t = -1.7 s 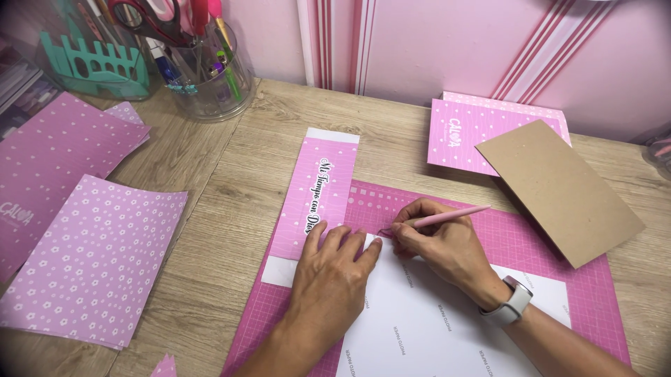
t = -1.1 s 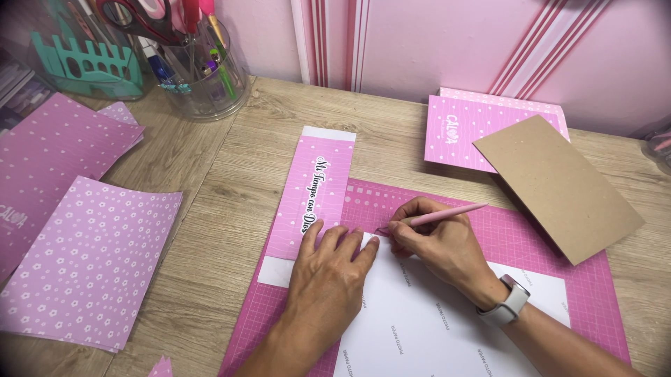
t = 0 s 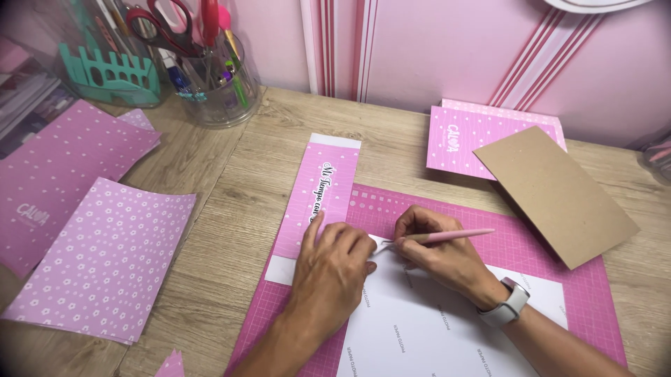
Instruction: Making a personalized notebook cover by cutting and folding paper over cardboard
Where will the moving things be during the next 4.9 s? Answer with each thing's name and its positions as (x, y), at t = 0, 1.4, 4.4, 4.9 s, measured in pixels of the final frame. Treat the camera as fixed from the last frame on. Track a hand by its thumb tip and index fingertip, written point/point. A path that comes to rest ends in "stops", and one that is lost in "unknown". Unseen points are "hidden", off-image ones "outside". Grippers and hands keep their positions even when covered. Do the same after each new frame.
pink craft knife: (438, 237) outside outside outside
brown cardboard rectangle: (556, 197) (556, 197) (556, 197) (586, 191)
white adhesive photo paper with peel-off backing: (449, 323) (457, 340) (477, 343) (429, 334)
left hand: (372, 264)/(372, 248) (354, 349)/(371, 252) outside unknown
right hand: (401, 243)/(398, 240) (433, 364)/(420, 354) outside (621, 239)/(642, 267)

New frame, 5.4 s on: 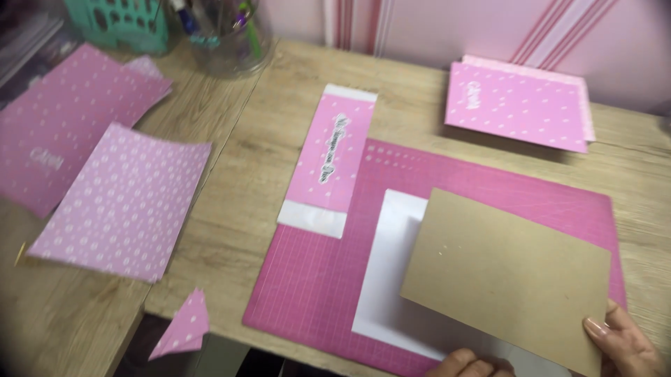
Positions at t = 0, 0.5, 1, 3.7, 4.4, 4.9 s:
brown cardboard rectangle: (508, 278) (508, 291) (505, 288) hidden hidden (466, 284)
white adhesive photo paper with peel-off backing: (390, 274) (392, 266) (381, 272) (482, 253) (482, 253) (570, 305)
left hand: (494, 376)/(498, 376) (360, 303)/(375, 274) (364, 309)/(366, 273) unknown

